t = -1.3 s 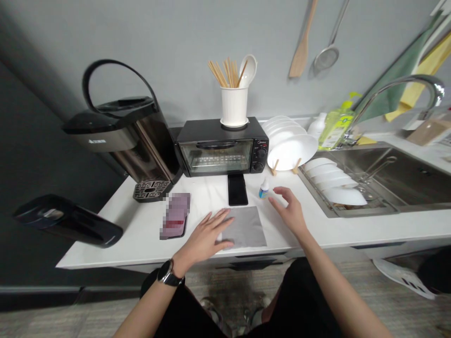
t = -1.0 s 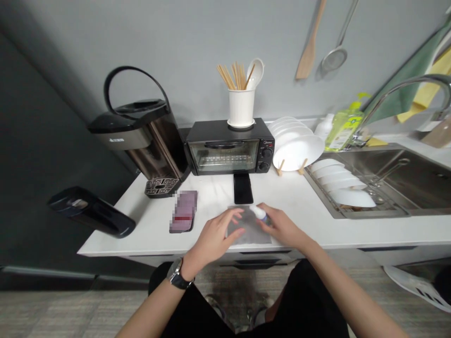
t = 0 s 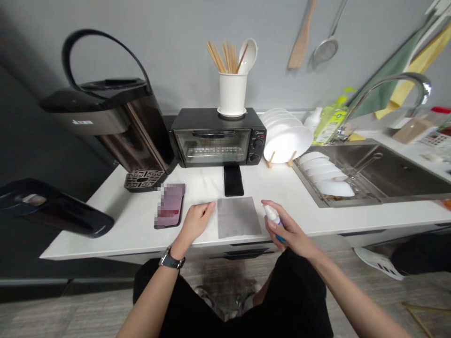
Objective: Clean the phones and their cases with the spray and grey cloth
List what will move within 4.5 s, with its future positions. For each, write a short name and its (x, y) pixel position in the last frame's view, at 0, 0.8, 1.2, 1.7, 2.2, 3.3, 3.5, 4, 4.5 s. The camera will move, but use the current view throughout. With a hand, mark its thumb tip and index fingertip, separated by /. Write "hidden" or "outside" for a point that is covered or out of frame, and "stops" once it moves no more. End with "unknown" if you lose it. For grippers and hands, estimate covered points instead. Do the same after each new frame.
small white spray bottle: (275, 222) (250, 207) (249, 207) (252, 229) (269, 184) (269, 174) stops
left hand: (214, 203)/(206, 218) (216, 205)/(207, 219) (216, 205)/(207, 218) (240, 226)/(229, 228) (243, 222)/(244, 206) (236, 235)/(238, 211) (232, 239)/(231, 208) (236, 199)/(238, 198) (229, 199)/(229, 175)
right hand: (268, 223)/(260, 202) (249, 212)/(237, 203) (250, 212)/(238, 201) (254, 235)/(239, 218) (264, 193)/(270, 171) (243, 233)/(238, 209) (250, 229)/(247, 205) (257, 214)/(254, 195) (258, 200)/(254, 188)

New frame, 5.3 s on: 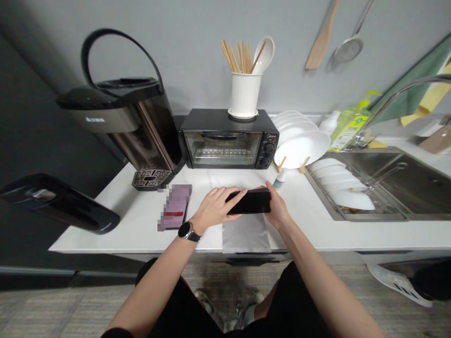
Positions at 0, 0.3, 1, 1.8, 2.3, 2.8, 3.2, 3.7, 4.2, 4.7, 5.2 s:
grey cleaning cloth: (245, 230) (245, 230) (245, 230) (245, 230) (245, 230) (245, 230) (248, 228) (266, 215) (243, 215) (264, 212) (241, 219)
black smartphone: (248, 201) (243, 192) (240, 192) (241, 170) (244, 185) (239, 186) stops
translucent phone case with black rim: (248, 203) (244, 194) (242, 195) (253, 200) (256, 208) (255, 213) (219, 223) (251, 219) (254, 217) (249, 219) (254, 218)
left hand: (240, 212)/(247, 190) (240, 206)/(238, 177) (241, 209)/(238, 178) (246, 188)/(239, 162) (243, 195)/(242, 177) (247, 230)/(244, 201) (212, 238)/(207, 214) (247, 235)/(244, 202) (237, 231)/(235, 199) (240, 234)/(239, 199) (237, 233)/(235, 198)
right hand: (269, 180)/(255, 191) (266, 184)/(254, 184) (259, 185)/(257, 180) (271, 199)/(271, 184) (275, 202)/(272, 189) (273, 207)/(272, 192) (260, 220)/(260, 220) (267, 223)/(264, 212) (227, 245)/(224, 224) (265, 233)/(262, 214) (239, 244)/(234, 230)

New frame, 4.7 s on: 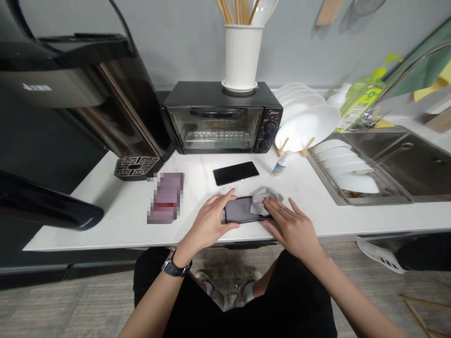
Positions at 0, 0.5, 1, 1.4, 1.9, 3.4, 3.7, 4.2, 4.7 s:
grey cleaning cloth: (264, 201) (239, 210) (263, 198) (238, 207) (263, 199) (229, 207) (250, 216) (248, 198) (260, 211)
right hand: (265, 222)/(262, 203) (237, 236)/(231, 221) (261, 217)/(259, 200) (229, 234)/(225, 221) (267, 221)/(264, 203) (223, 230)/(220, 218) (252, 234)/(246, 220) (230, 224)/(242, 200) (261, 230)/(257, 214)

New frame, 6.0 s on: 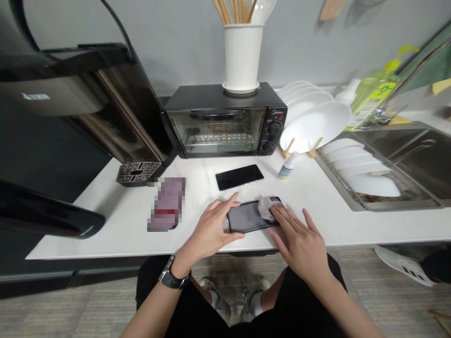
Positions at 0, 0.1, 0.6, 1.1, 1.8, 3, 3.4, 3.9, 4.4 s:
grey cleaning cloth: (267, 207) (261, 203) (249, 221) (248, 204) (273, 210) (272, 206) (234, 216) (274, 210) (237, 217)
left hand: (243, 235)/(241, 192) (243, 235)/(240, 191) (243, 236)/(238, 191) (241, 231)/(238, 190) (243, 235)/(241, 192) (245, 235)/(244, 193) (234, 228)/(238, 191) (244, 235)/(244, 194) (237, 230)/(241, 194)
right hand: (271, 229)/(271, 207) (257, 225)/(261, 205) (256, 242)/(250, 227) (235, 227)/(241, 207) (278, 233)/(276, 213) (265, 224)/(269, 207) (230, 236)/(227, 223) (277, 231)/(276, 212) (233, 239)/(229, 225)

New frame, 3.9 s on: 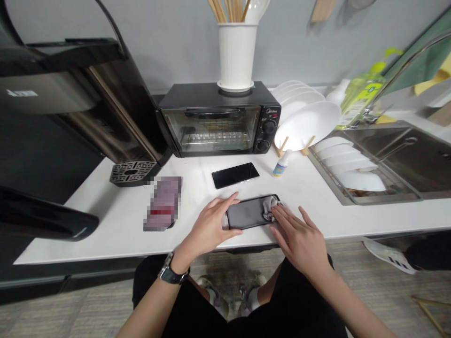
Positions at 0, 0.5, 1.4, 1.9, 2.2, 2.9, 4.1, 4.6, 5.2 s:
grey cleaning cloth: (270, 207) (234, 214) (230, 213) (271, 211) (232, 215) (265, 203) (233, 213) (237, 214) (271, 205)
left hand: (242, 231)/(241, 191) (235, 227)/(238, 191) (233, 227)/(239, 192) (241, 233)/(241, 195) (237, 227)/(240, 193) (245, 234)/(244, 194) (237, 224)/(242, 191) (243, 232)/(239, 190) (242, 232)/(241, 190)
right hand: (273, 227)/(272, 209) (230, 235)/(227, 222) (221, 236)/(225, 221) (273, 227)/(272, 211) (226, 227)/(232, 211) (259, 221)/(267, 203) (211, 251)/(230, 212) (253, 233)/(243, 221) (269, 230)/(272, 209)

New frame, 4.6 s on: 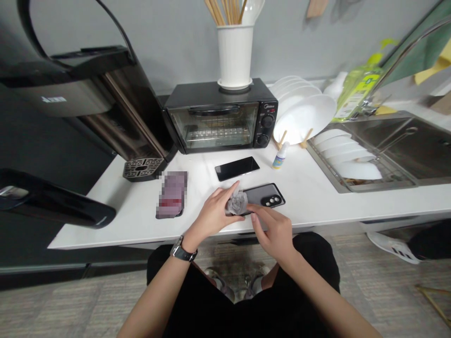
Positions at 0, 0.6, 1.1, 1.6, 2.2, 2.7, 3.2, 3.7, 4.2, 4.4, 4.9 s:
grey cleaning cloth: (237, 202) (269, 194) (233, 201) (264, 191) (261, 196) (242, 195) (267, 195) (233, 199) (232, 202) (258, 193) (268, 183)
translucent phone case with black rim: (256, 198) (253, 199) (255, 197) (251, 202) (253, 198) (253, 196) (251, 200) (255, 198) (254, 199) (248, 202) (248, 197)
left hand: (244, 218)/(239, 181) (243, 218)/(241, 181) (240, 214)/(238, 180) (244, 218)/(241, 182) (241, 217)/(239, 181) (238, 213)/(237, 179) (242, 217)/(241, 184) (236, 214)/(237, 182) (237, 214)/(237, 182) (242, 217)/(237, 181) (243, 215)/(237, 178)
right hand: (252, 217)/(243, 207) (267, 215)/(270, 198) (221, 241)/(230, 208) (245, 218)/(260, 192) (254, 228)/(260, 202) (221, 233)/(237, 195) (256, 223)/(262, 199) (215, 240)/(225, 207) (225, 229)/(227, 208) (251, 208)/(250, 195) (253, 198)/(256, 188)

